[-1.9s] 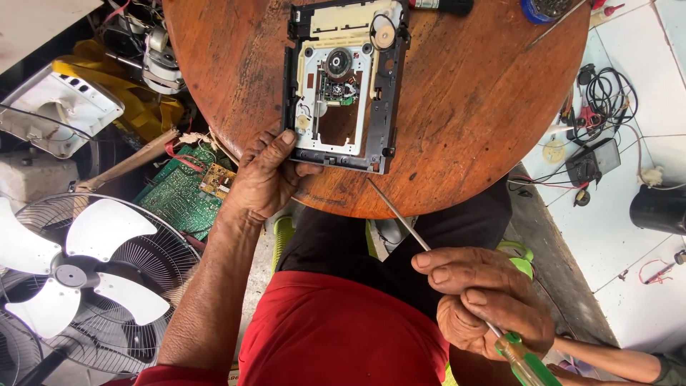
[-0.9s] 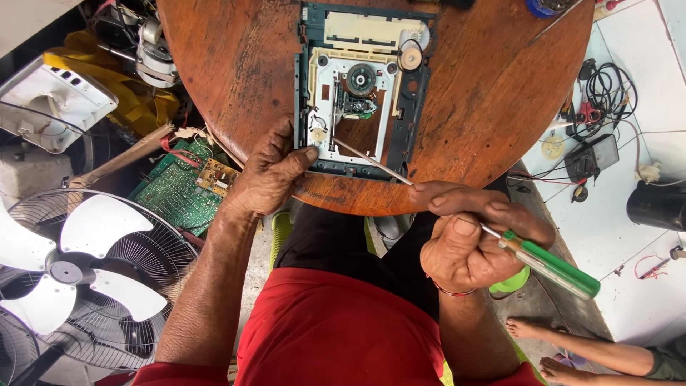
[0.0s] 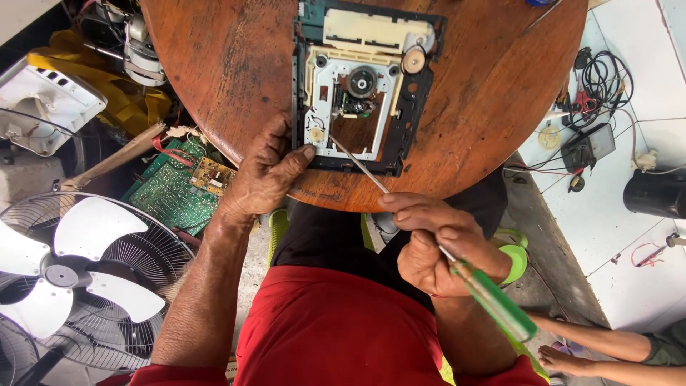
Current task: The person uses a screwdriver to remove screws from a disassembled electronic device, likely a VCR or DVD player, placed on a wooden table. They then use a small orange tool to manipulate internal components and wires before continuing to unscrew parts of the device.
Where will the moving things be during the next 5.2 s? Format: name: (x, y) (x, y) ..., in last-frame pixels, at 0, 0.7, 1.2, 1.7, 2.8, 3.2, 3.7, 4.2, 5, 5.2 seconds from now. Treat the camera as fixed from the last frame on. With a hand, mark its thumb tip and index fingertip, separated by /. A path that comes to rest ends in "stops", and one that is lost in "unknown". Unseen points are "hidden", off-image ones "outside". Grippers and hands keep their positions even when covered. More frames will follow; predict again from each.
black DVD drive mechanism: (362, 91) (356, 88) (369, 94) (360, 92) (358, 119) (355, 125) (350, 124) stops
long green-handled screwdriver: (429, 234) (442, 143) (448, 212) (552, 257) (476, 243) (437, 181) (435, 165) stops
left hand: (314, 147)/(317, 130) (308, 140)/(318, 116) (314, 150)/(319, 123) (310, 148)/(320, 120) (309, 165)/(326, 140) (316, 185)/(334, 161) (348, 169)/(338, 150) (350, 164)/(342, 149) (347, 175)/(343, 146) (347, 169)/(343, 144)
right hand: (420, 234)/(444, 232) (473, 145)/(478, 146) (442, 215)/(464, 212) (568, 278)/(589, 263) (467, 238)/(463, 224) (411, 189)/(424, 180) (401, 167)/(421, 149) (402, 172)/(422, 152) stops

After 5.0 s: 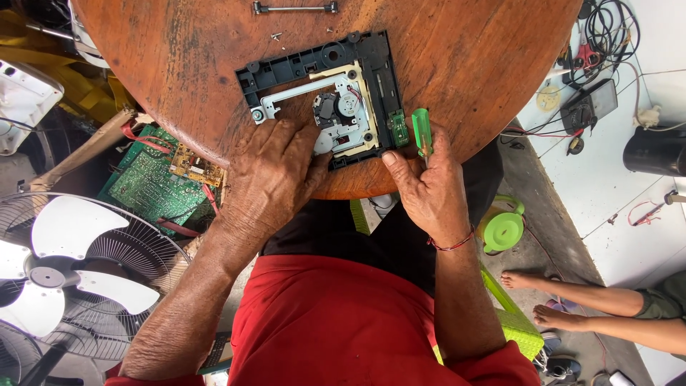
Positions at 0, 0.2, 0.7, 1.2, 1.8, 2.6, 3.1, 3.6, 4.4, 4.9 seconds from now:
black DVD drive mechanism: (322, 104) (321, 104) (334, 81) (253, 66) (249, 63) (314, 86) (306, 92) (308, 92) (311, 91) (319, 84)
long green-handled screwdriver: (423, 142) (423, 142) (454, 145) (469, 205) (455, 213) (481, 229) (540, 258) (503, 232) (448, 224) (443, 240)
left hand: (325, 161)/(317, 130) (325, 155)/(316, 128) (304, 148)/(297, 117) (247, 139)/(277, 120) (237, 142)/(265, 107) (316, 133)/(302, 117) (301, 181)/(273, 116) (305, 164)/(283, 120) (308, 166)/(271, 124) (323, 173)/(283, 123)
right hand: (388, 155)/(409, 125) (389, 155)/(410, 126) (453, 159)/(436, 131) (467, 208)/(467, 189) (449, 216)/(454, 197) (488, 240)/(505, 220) (612, 298)/(638, 268) (559, 271)/(601, 259) (510, 247)/(535, 237) (495, 281)/(542, 287)

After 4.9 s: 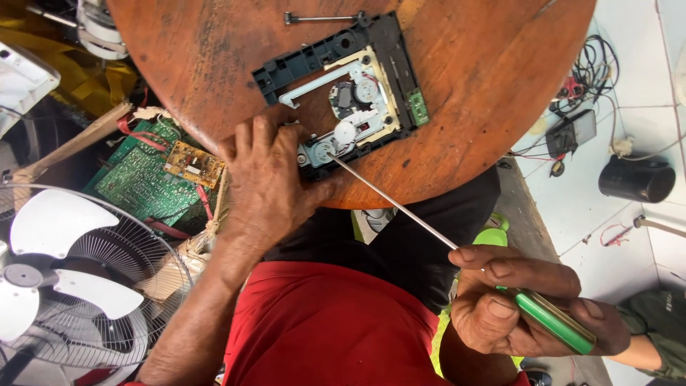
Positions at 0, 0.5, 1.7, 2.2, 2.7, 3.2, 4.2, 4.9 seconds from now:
black DVD drive mechanism: (341, 96) (342, 96) (347, 100) (337, 92) (347, 90) (358, 101) (334, 111) (373, 129)
long green-handled screwdriver: (466, 255) (504, 212) (457, 220) (414, 188) (427, 216) (466, 243) (490, 324) (510, 280)
left hand: (338, 182)/(302, 131) (302, 142)/(300, 144) (310, 148)/(312, 145) (305, 149)/(302, 144) (328, 153)/(322, 135) (364, 174)/(352, 117) (334, 190)/(341, 173) (312, 174)/(337, 129)
right hand: (515, 296)/(566, 303) (551, 246)/(609, 252) (480, 261)/(516, 260) (448, 230)/(457, 225) (438, 255)/(455, 251) (476, 288)/(506, 286) outside (565, 336)/(593, 325)

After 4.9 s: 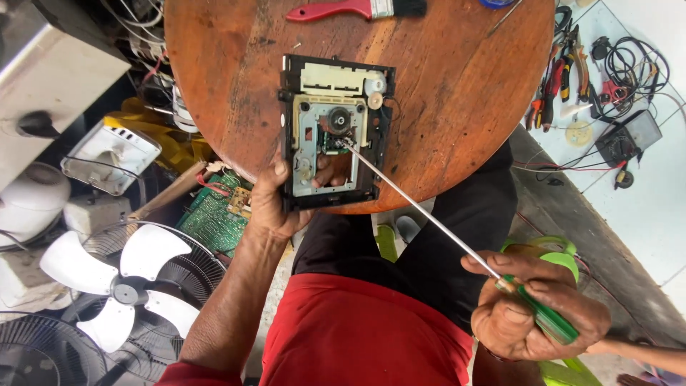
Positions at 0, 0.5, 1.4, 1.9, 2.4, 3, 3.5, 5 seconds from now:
black DVD drive mechanism: (334, 133) (337, 122) (344, 126) (343, 124) (344, 122) (335, 121) (332, 116) (329, 119)
long green-handled screwdriver: (463, 244) (413, 232) (433, 270) (404, 257) (424, 251) (364, 203) (374, 193) (365, 181)
left hand: (287, 167)/(312, 139) (288, 147)/(313, 126) (278, 144)/(322, 136) (279, 141)/(327, 138) (280, 135)/(323, 129) (278, 131)/(320, 130) (277, 129)/(312, 125) (276, 131)/(312, 127)
right hand: (519, 292)/(549, 280) (456, 273)/(483, 268) (469, 313)/(483, 296) (445, 314)/(453, 287) (496, 299)/(481, 276) (409, 256)/(400, 215) (419, 217)/(422, 202) (396, 218)/(410, 144)

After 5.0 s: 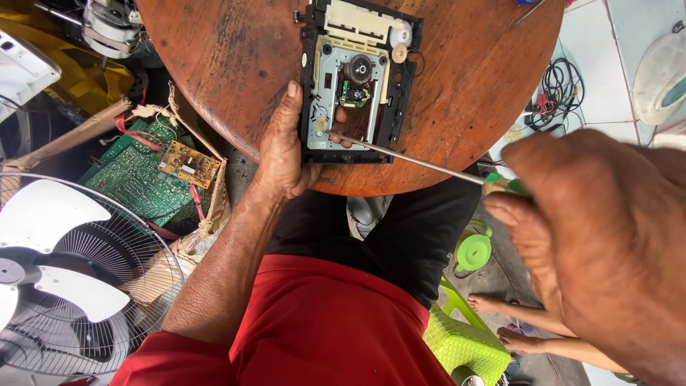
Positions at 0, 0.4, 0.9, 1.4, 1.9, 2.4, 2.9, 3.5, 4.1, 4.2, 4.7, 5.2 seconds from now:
black DVD drive mechanism: (357, 83) (355, 82) (359, 81) (358, 80) (358, 81) (362, 80) (359, 81) (350, 85) (310, 73) (302, 61) (284, 37) (308, 44)
long green-handled screwdriver: (450, 173) (450, 185) (458, 170) (462, 165) (456, 168) (443, 162) (442, 173) (495, 96) (435, 58) (444, 54) (432, 61) (424, 66)
left hand: (293, 86)/(328, 87) (293, 85)/(329, 89) (293, 84)/(332, 87) (290, 84)/(333, 88) (291, 83)/(329, 86) (293, 88)/(324, 90) (292, 85)/(324, 87) (296, 87)/(325, 86) (290, 94)/(299, 75) (286, 92)/(282, 69) (269, 85)/(250, 57) (296, 93)/(298, 86)
right hand: (487, 219)/(529, 143) (529, 193)/(489, 166) (480, 202)/(506, 177) (504, 186)/(527, 190) (496, 181)/(521, 175) (474, 187)/(480, 156) (493, 190)/(498, 144) (563, 156)/(562, 148) (453, 103)/(457, 89) (459, 106)/(460, 91) (446, 106)/(449, 92) (443, 108)/(443, 90)

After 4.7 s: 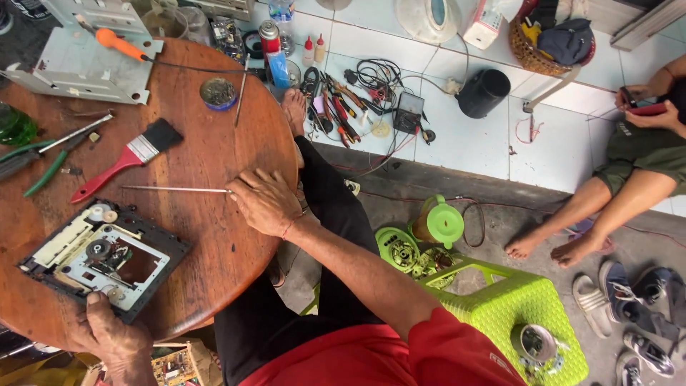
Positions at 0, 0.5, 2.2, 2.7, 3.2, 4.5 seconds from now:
black DVD drive mechanism: (105, 258) (102, 257) (120, 165) (120, 165) hidden hidden
long green-handled screwdriver: (193, 190) (193, 195) (185, 143) (185, 143) hidden hidden
thin metal pick tool: (241, 91) (241, 91) (241, 91) (261, 46) hidden hidden
right hand: (234, 198)/(229, 189) (232, 201)/(227, 190) (247, 43)/(247, 54) (275, 21)/(271, 26) (357, 100)/(356, 104) outside

